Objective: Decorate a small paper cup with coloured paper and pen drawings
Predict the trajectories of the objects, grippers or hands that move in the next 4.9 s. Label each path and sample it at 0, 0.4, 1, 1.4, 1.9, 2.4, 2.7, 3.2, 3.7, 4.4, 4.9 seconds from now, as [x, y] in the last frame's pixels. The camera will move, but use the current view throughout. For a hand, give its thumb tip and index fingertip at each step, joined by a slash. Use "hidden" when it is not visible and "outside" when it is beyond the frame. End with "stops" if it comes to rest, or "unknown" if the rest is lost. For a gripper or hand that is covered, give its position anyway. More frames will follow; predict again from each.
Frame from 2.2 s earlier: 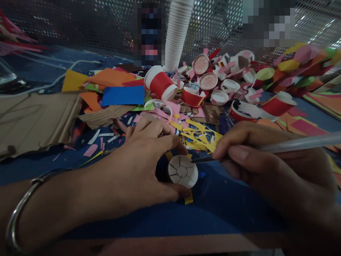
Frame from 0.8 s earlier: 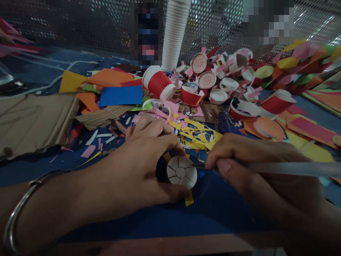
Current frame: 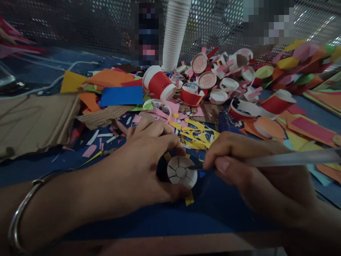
right hand: [217, 157]/[210, 175] [215, 155]/[211, 173] [215, 161]/[212, 177] [212, 159]/[208, 177] [213, 158]/[209, 175] [215, 159]/[208, 176] [215, 159]/[208, 176] [218, 161]/[210, 178] [212, 169]/[208, 184] [214, 165]/[212, 186] [215, 167]/[213, 187]

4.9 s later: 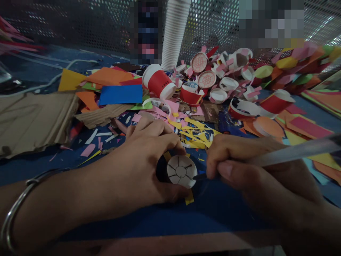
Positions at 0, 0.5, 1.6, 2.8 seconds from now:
small paper cup with pen-drawn wheel pattern: [182, 172] [182, 172] [181, 172] [174, 145]
clear pen with black tip: [274, 157] [272, 158] [258, 157] [236, 134]
left hand: [185, 186]/[184, 163] [184, 191]/[184, 164] [184, 186]/[183, 164] [163, 154]/[179, 131]
right hand: [215, 166]/[213, 186] [214, 164]/[212, 183] [208, 161]/[201, 181] [201, 123]/[199, 119]

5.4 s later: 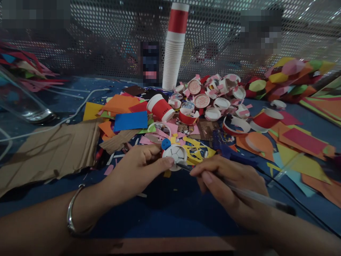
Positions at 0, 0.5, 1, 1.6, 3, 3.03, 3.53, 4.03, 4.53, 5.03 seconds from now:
small paper cup with pen-drawn wheel pattern: [174, 156] [181, 179] [178, 176] [178, 175] [177, 178] stops
clear pen with black tip: [237, 190] [253, 187] [252, 182] [240, 162] [274, 146] [275, 146] [286, 146] [325, 143] outside [290, 148]
orange paper piece with round raised top: [257, 144] [257, 144] [257, 144] [257, 144] [255, 141] [254, 141] [257, 141] [262, 141] [287, 136] [257, 144]
left hand: [175, 159]/[163, 171] [180, 170]/[176, 163] [173, 181]/[177, 157] [173, 186]/[174, 166] [174, 190]/[174, 170] stops
right hand: [202, 172]/[192, 178] [209, 168]/[200, 178] [205, 166]/[200, 172] [209, 151]/[200, 147] [265, 144]/[262, 146] [265, 145]/[262, 147] [269, 145]/[268, 146] [286, 139]/[285, 137] [309, 141]/[308, 138] [270, 145]/[268, 143]

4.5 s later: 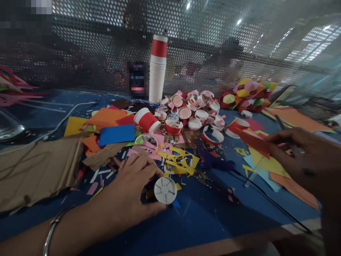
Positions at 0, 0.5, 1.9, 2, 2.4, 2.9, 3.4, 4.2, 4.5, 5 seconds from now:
clear pen with black tip: [293, 146] [257, 152] [213, 190] [212, 192] [210, 192] [208, 190] [201, 177] [200, 177] [200, 176] [198, 182]
orange paper piece with round raised top: [254, 142] [233, 151] stops
right hand: [268, 146]/[267, 143] [243, 150]/[241, 149] [190, 185]/[186, 194] [189, 188]/[185, 197] [187, 191]/[184, 201] [187, 188]/[184, 200] [184, 182]/[181, 192] [184, 183]/[181, 193] [182, 179]/[179, 188] [178, 182]/[176, 190]

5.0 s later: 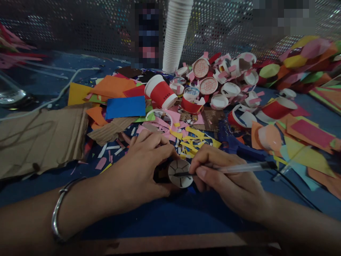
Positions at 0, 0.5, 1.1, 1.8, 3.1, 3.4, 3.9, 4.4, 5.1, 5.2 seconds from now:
clear pen with black tip: [225, 170] [222, 171] [224, 171] [231, 170] [239, 169] [241, 166] [239, 166] [235, 168] [231, 170] [231, 171]
right hand: [196, 166]/[193, 176] [194, 168]/[192, 179] [196, 166]/[192, 176] [200, 163]/[196, 174] [210, 165]/[205, 180] [211, 162]/[206, 176] [207, 160]/[203, 172] [204, 160]/[199, 171] [201, 163]/[195, 174] [201, 163]/[196, 174]

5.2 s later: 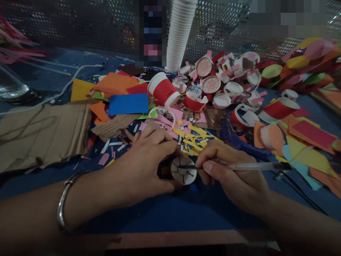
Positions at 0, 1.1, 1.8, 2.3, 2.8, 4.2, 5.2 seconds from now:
clear pen with black tip: [234, 166] [238, 167] [234, 169] [235, 169] [236, 165] [251, 168] [247, 171]
right hand: [204, 160]/[199, 170] [208, 163]/[204, 174] [204, 163]/[199, 174] [204, 163]/[199, 172] [206, 157]/[200, 168] [218, 161]/[212, 174] [212, 166]/[210, 179]

